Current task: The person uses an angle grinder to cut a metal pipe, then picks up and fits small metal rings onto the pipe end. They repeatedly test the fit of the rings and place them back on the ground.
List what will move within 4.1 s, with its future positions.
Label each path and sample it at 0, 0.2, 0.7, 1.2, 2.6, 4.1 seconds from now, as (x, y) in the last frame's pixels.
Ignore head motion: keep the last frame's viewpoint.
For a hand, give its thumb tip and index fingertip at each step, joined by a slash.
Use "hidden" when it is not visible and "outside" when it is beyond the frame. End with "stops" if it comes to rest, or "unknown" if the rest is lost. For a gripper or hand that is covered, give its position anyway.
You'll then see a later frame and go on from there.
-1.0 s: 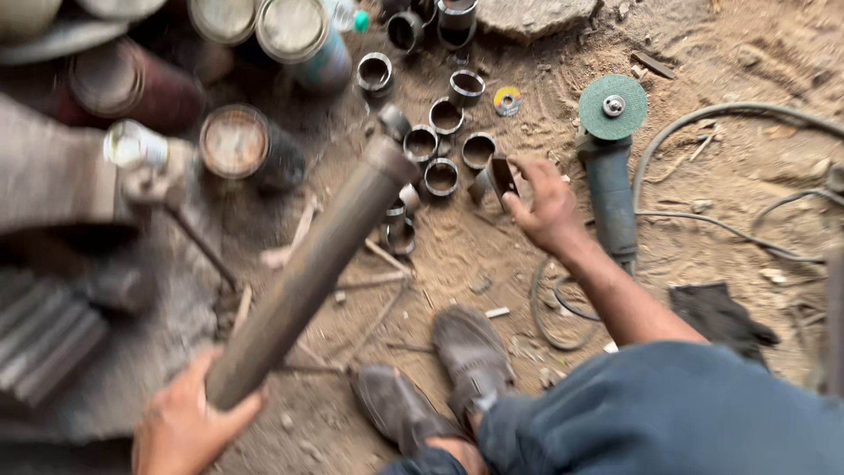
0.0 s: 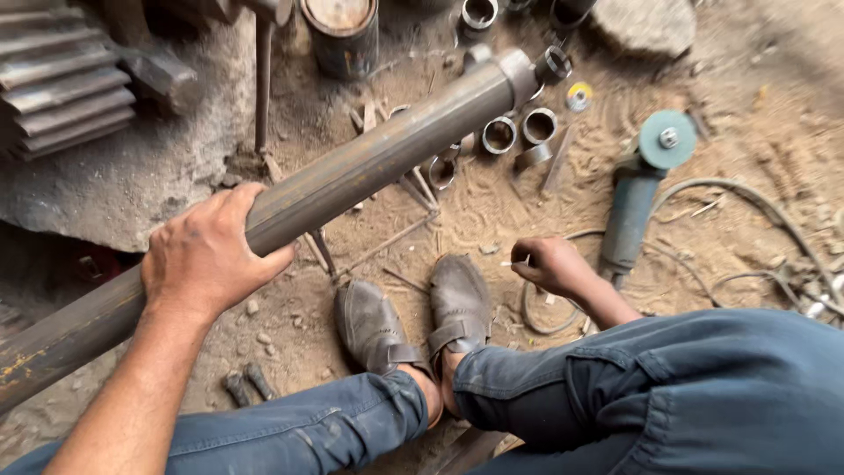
long steel pipe with end collar: (270, 219) (253, 218) (216, 234) (223, 232) (232, 234) (240, 230)
small white chalk piece: (509, 264) (556, 217) (526, 157) (490, 86) (482, 76) (488, 77)
left hand: (287, 249)/(258, 192) (288, 246)/(259, 190) (278, 238)/(274, 174) (293, 225)/(280, 170) (302, 224)/(282, 174) (299, 214)/(282, 177)
right hand: (514, 268)/(517, 261) (561, 223)/(553, 209) (542, 70)/(525, 73) (491, 73)/(493, 72) (482, 68)/(484, 61) (494, 66)/(483, 64)

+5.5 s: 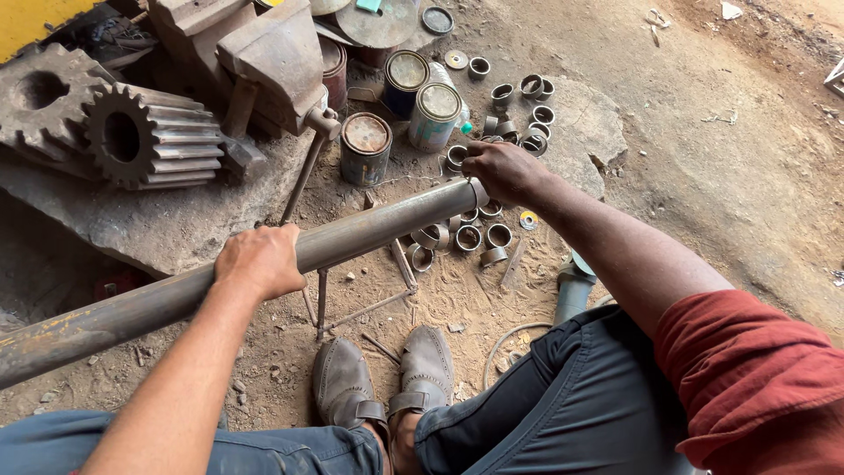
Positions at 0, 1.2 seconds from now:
left hand: (283, 272)/(286, 256) (284, 252)/(291, 251)

